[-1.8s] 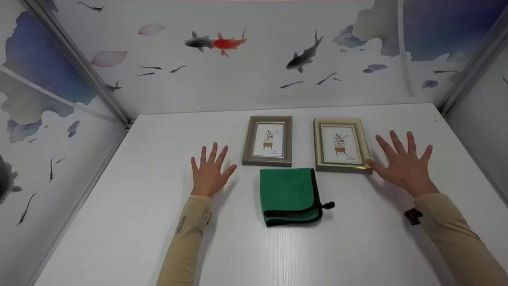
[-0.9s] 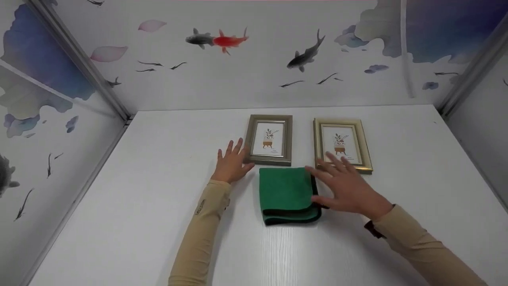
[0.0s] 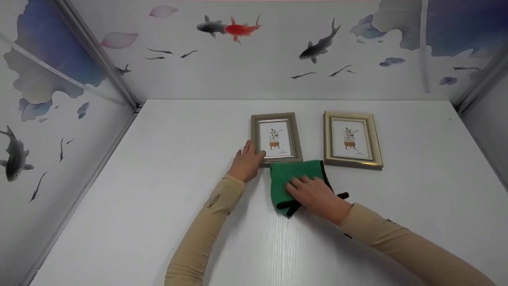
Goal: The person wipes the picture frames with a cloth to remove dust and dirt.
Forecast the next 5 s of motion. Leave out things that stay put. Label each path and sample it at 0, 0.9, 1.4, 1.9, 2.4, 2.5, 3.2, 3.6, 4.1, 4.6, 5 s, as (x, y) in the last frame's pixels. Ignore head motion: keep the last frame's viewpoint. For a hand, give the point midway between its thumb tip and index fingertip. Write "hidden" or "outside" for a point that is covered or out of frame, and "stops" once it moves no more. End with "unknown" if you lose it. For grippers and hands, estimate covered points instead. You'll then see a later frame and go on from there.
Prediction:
green cloth with black trim: (300, 184) (316, 138) (316, 132) (307, 140) (287, 153) (290, 153) (298, 151) (291, 152) (297, 152) (288, 161) (319, 161)
gray-brown picture frame: (275, 138) (284, 159) (300, 175) (313, 187) stops
left hand: (264, 159) (279, 184) (288, 202) (298, 216) (302, 215) (302, 214) (301, 215) (299, 215) stops
right hand: (298, 192) (329, 141) (329, 134) (319, 142) (297, 154) (299, 154) (306, 153) (299, 154) (307, 155) (298, 168) (327, 168)

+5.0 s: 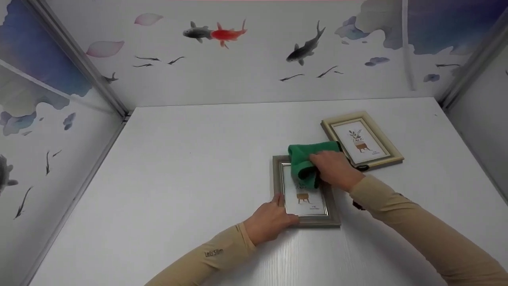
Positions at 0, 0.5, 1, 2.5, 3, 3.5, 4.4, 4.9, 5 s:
green cloth with black trim: (311, 162) (280, 164) (307, 159) (327, 191) (322, 166) (317, 158) (327, 197) (321, 170) (321, 177)
right hand: (319, 169) (290, 169) (316, 166) (333, 200) (329, 177) (325, 167) (337, 200) (329, 175) (331, 182)

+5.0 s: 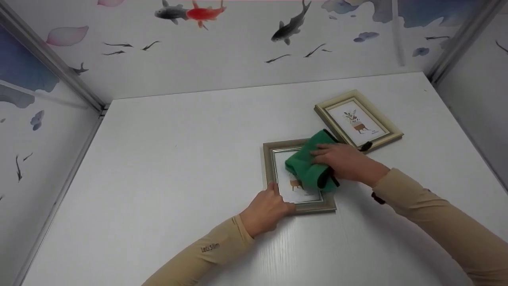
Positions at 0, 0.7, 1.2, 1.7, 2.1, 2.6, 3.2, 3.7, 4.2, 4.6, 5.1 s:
green cloth with black trim: (314, 162) (311, 169) (284, 155) (294, 163) (302, 167) (287, 175) (315, 182) (314, 181) (289, 189) (324, 190) (287, 204)
left hand: (289, 207) (291, 205) (289, 207) (287, 208) (288, 208) (286, 208) (282, 177) (276, 146) stops
right hand: (323, 167) (319, 175) (291, 164) (303, 171) (307, 177) (298, 183) (322, 194) (316, 190) (296, 196) (327, 203) (296, 212)

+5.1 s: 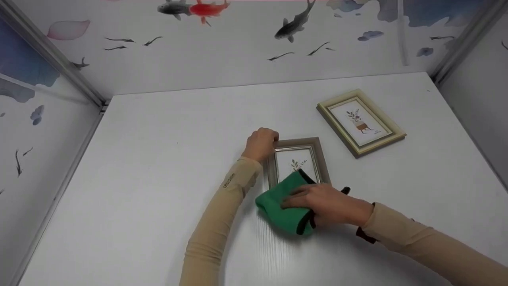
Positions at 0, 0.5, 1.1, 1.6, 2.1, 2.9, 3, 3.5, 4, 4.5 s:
green cloth with black trim: (289, 203) (321, 204) (349, 198) (298, 225) (337, 204) (270, 165) (268, 159) (275, 170) (292, 199) (272, 165)
gray-brown picture frame: (298, 175) (298, 175) (293, 167) (293, 164) (293, 165) (291, 166) (291, 165) (294, 167) stops
left hand: (280, 144) (279, 144) (267, 142) stops
right hand: (298, 211) (327, 211) (346, 205) (299, 228) (334, 209) (272, 170) (269, 163) (282, 180) (297, 206) (268, 173)

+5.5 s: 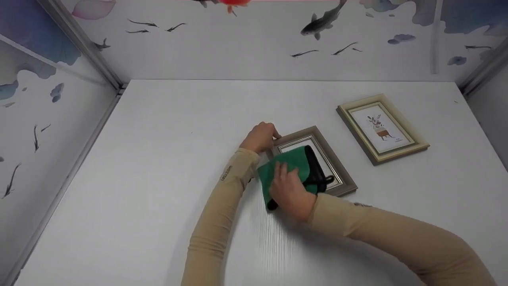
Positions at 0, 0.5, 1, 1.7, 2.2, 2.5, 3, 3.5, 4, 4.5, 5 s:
green cloth with black trim: (291, 176) (290, 177) (319, 220) (369, 179) (377, 175) (375, 177) (373, 179) (379, 182) (395, 170) (427, 137) (426, 138)
gray-brown picture frame: (310, 166) (310, 166) (309, 166) (310, 166) (301, 158) (286, 148) (283, 143) (255, 125) (245, 117) stops
gold picture frame: (382, 129) (382, 129) (382, 129) (382, 129) (382, 129) (382, 129) (382, 129) (382, 129) (382, 129) (382, 129) (372, 137)
left hand: (281, 140) (280, 140) (281, 141) (313, 194) (291, 185) (269, 168) (261, 158) (239, 140) (285, 140) (378, 168) (372, 170)
right hand: (282, 185) (282, 182) (309, 229) (383, 180) (391, 177) (391, 179) (389, 181) (393, 183) (409, 171) (435, 143) (437, 144)

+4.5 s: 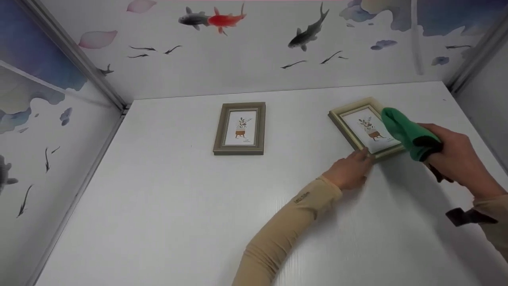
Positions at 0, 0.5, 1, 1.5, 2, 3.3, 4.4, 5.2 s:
green cloth with black trim: (413, 135) (412, 135) (391, 138) (345, 136) (305, 134) (307, 136) (308, 150) (347, 138)
gold picture frame: (372, 130) (364, 139) (339, 160) (328, 170) stops
left hand: (372, 168) (366, 171) (334, 188) (320, 199) stops
right hand: (421, 140) (423, 141) (401, 142) (351, 139) (307, 138) (303, 144) (311, 155) (347, 141)

